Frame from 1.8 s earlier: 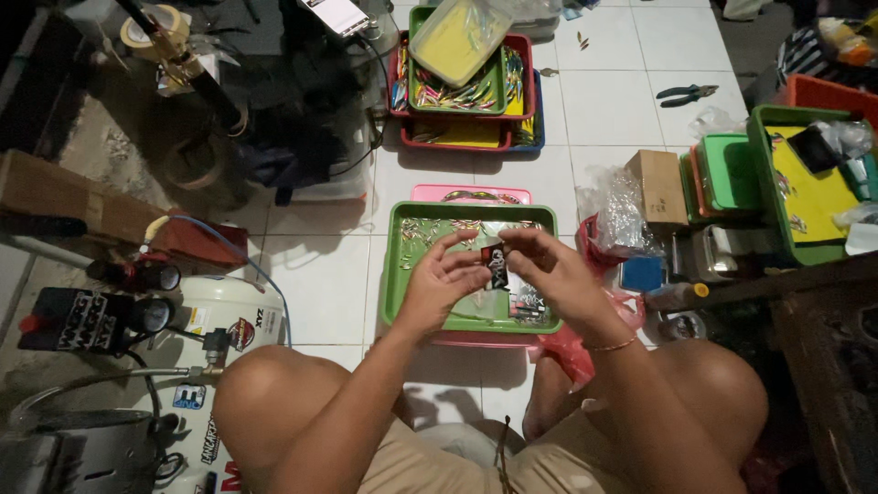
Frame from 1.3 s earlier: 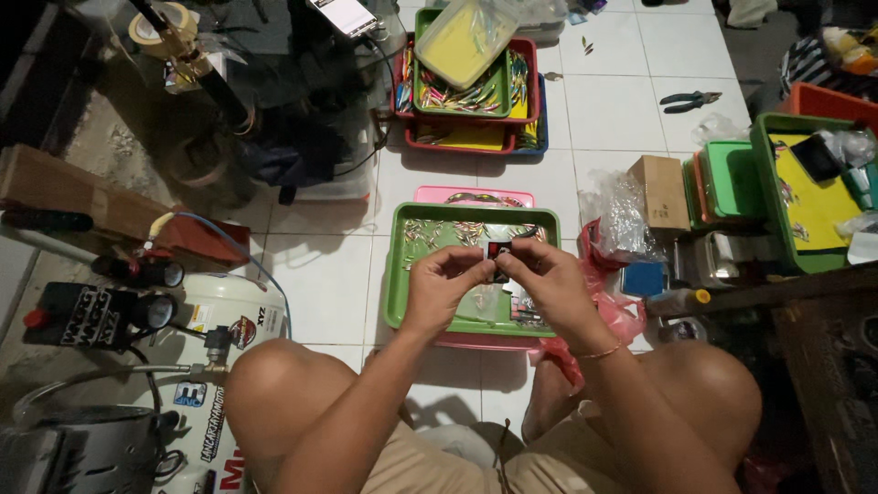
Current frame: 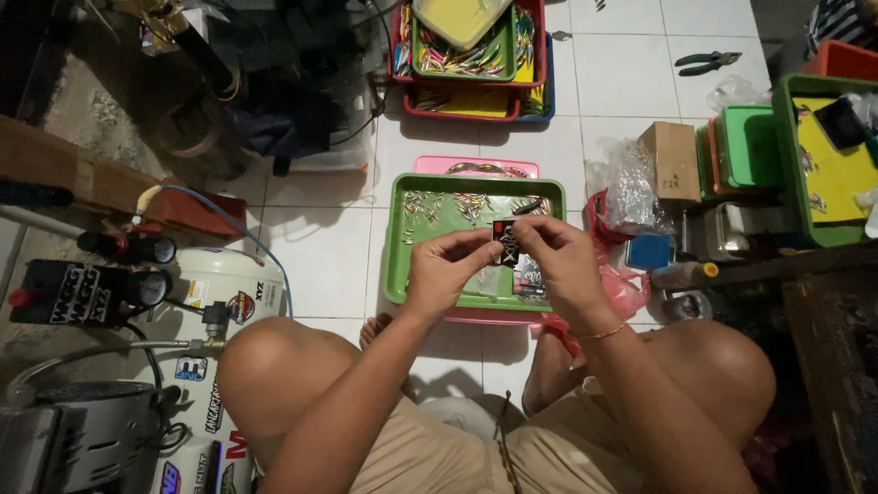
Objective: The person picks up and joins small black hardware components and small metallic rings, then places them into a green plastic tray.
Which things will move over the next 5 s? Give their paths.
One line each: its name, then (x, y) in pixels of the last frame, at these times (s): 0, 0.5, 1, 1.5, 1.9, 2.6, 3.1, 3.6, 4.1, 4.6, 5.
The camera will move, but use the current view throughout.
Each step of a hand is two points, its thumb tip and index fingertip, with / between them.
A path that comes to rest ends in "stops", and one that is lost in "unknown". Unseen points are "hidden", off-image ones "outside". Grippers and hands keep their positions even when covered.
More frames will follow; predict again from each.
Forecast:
small black printed card: (505, 243) (505, 244) (504, 242) (504, 242) (502, 240) (494, 231) (490, 228) (497, 234) (504, 238) (498, 233) (487, 249)
left hand: (499, 248)/(492, 230) (499, 249)/(492, 231) (498, 245)/(491, 229) (498, 245)/(491, 231) (500, 245)/(491, 232) (488, 238)/(480, 227) (489, 236)/(478, 225) (492, 241)/(483, 229) (499, 246)/(490, 233) (495, 240)/(487, 226) (482, 236)/(481, 235)
right hand: (516, 222)/(512, 220) (512, 223)/(509, 223) (514, 219)/(506, 221) (506, 224)/(506, 232) (507, 225)/(504, 228) (498, 234)/(499, 243) (498, 234)/(492, 235) (505, 235)/(507, 237) (511, 227)/(509, 226) (498, 233)/(497, 213) (497, 253)/(494, 252)

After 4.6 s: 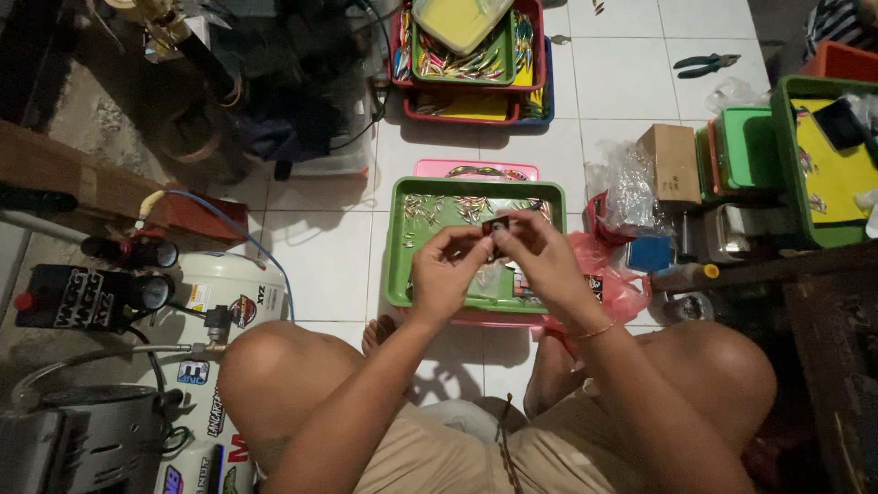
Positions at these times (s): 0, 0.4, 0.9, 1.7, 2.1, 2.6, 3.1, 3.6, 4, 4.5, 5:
small black printed card: (497, 235) (486, 252) (484, 248) (442, 236) (434, 245) (421, 263) (423, 263) hidden hidden hidden hidden
left hand: (494, 242)/(485, 228) (481, 238)/(480, 237) (476, 234)/(475, 230) (446, 257)/(437, 240) (438, 261)/(426, 255) (422, 280)/(411, 278) (418, 281)/(416, 285) (414, 276)/(417, 267) (417, 281)/(417, 268) (421, 279)/(417, 254) (458, 262)/(438, 238)
right hand: (497, 235)/(496, 215) (496, 255)/(493, 254) (496, 254)/(497, 247) (524, 271)/(532, 253) (526, 280)/(531, 260) (526, 286)/(528, 261) (530, 275)/(530, 262) (524, 278)/(528, 262) (529, 272)/(534, 260) (522, 265)/(530, 255) (516, 279)/(527, 256)

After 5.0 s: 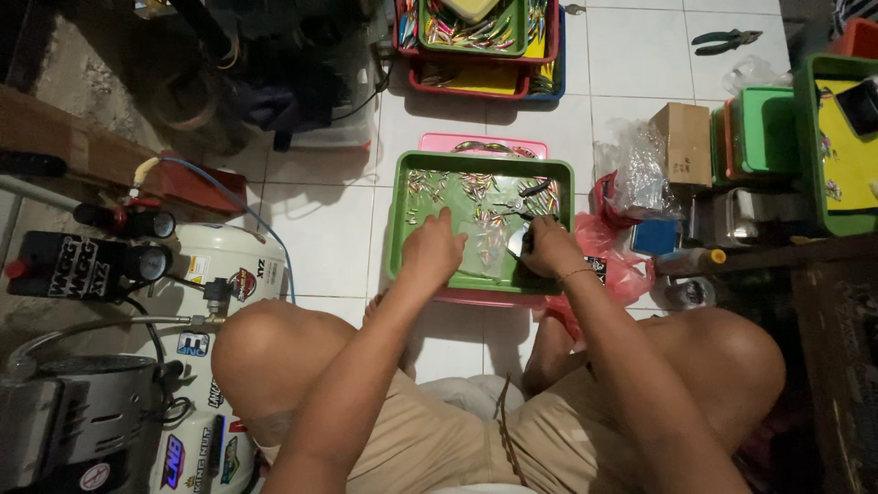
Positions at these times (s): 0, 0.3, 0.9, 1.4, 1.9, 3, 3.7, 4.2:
small black printed card: hidden hidden hidden hidden hidden (527, 250) (509, 217) (509, 216)
left hand: (464, 238)/(444, 214) (468, 244)/(450, 218) (472, 246)/(455, 220) (473, 247)/(456, 222) (472, 247)/(456, 221) (473, 250)/(458, 225) (504, 221)/(500, 214) (514, 222)/(511, 215)
right hand: (522, 258)/(534, 234) (529, 259)/(540, 236) (526, 246)/(521, 239) (526, 255)/(520, 235) (520, 259)/(525, 231) (532, 246)/(536, 241) (498, 239)/(514, 217) (511, 227)/(523, 191)

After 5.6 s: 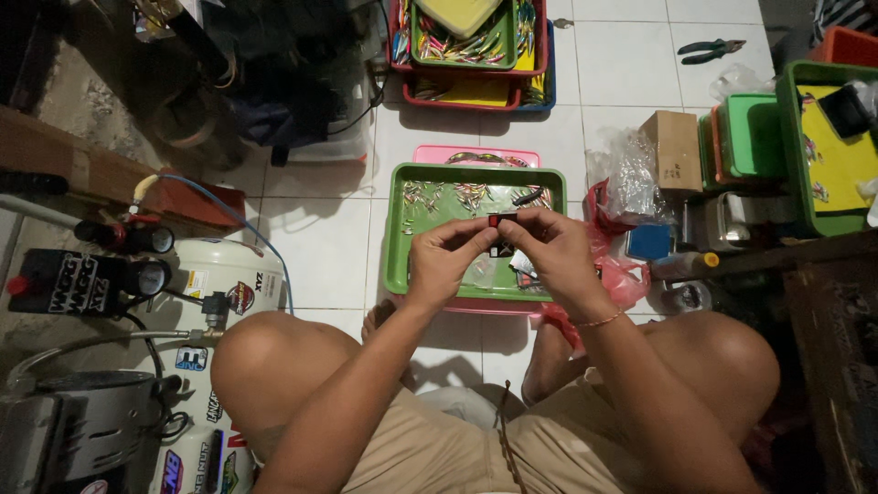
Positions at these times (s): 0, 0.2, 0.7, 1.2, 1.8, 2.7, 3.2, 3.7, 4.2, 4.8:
small black printed card: (502, 235) (502, 234) (501, 233) (500, 234) (496, 228) (485, 222) (475, 229) (493, 229) (496, 232) (487, 247)
left hand: (496, 231)/(489, 218) (497, 232)/(490, 219) (496, 232)/(489, 218) (494, 231)/(487, 217) (491, 228)/(486, 218) (482, 219)/(474, 208) (489, 227)/(488, 225) (479, 218)/(483, 220) (486, 227)/(489, 225) (488, 255)/(493, 249)
right hand: (497, 225)/(501, 218) (500, 225)/(504, 217) (502, 215)/(503, 216) (502, 216)/(502, 220) (499, 222)/(501, 227) (493, 230)/(494, 236) (491, 241)/(490, 234) (504, 221)/(501, 219) (502, 221)/(500, 218) (489, 240)/(490, 232)

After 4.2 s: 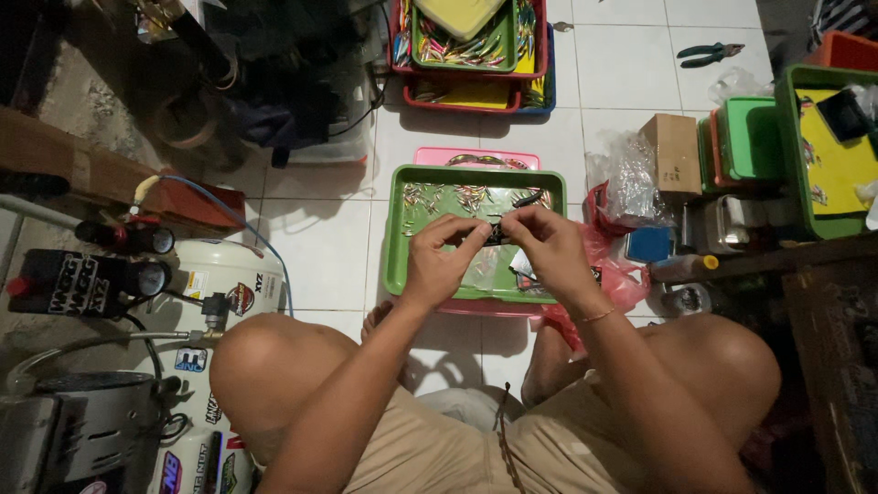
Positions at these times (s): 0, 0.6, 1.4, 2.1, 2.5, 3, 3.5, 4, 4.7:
small black printed card: (497, 233) (488, 249) (444, 235) hidden hidden hidden hidden hidden hidden
small black printed card: hidden hidden hidden hidden hidden hidden hidden (522, 259) (505, 223)
left hand: (487, 229)/(489, 226) (489, 257)/(494, 251) (450, 247)/(437, 239) (421, 262)/(412, 250) (417, 270)/(412, 257) (424, 278)/(420, 261) (423, 275)/(421, 260) (425, 275)/(421, 260) (493, 224)/(492, 215)
right hand: (502, 223)/(500, 220) (490, 241)/(490, 234) (526, 268)/(525, 250) (524, 265)/(528, 250) (524, 268)/(525, 248) (525, 269)/(525, 245) (529, 271)/(522, 246) (524, 260)/(520, 247) (491, 241)/(507, 194)

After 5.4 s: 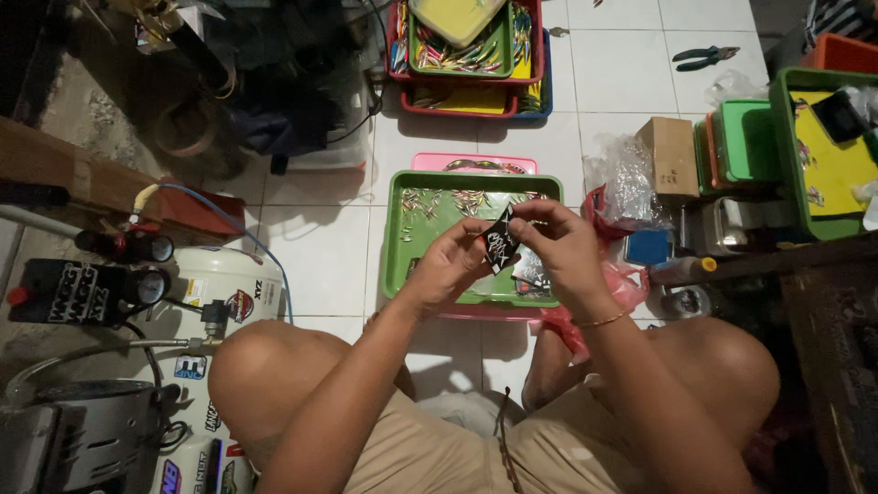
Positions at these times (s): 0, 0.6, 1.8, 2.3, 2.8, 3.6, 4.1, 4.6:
left hand: (486, 240)/(494, 231) (490, 235)/(475, 207) (495, 241)/(484, 230) stops
right hand: (507, 223)/(516, 204) (490, 236)/(499, 211) (496, 230)/(500, 228) (494, 231)/(494, 228) (500, 223)/(500, 222) stops

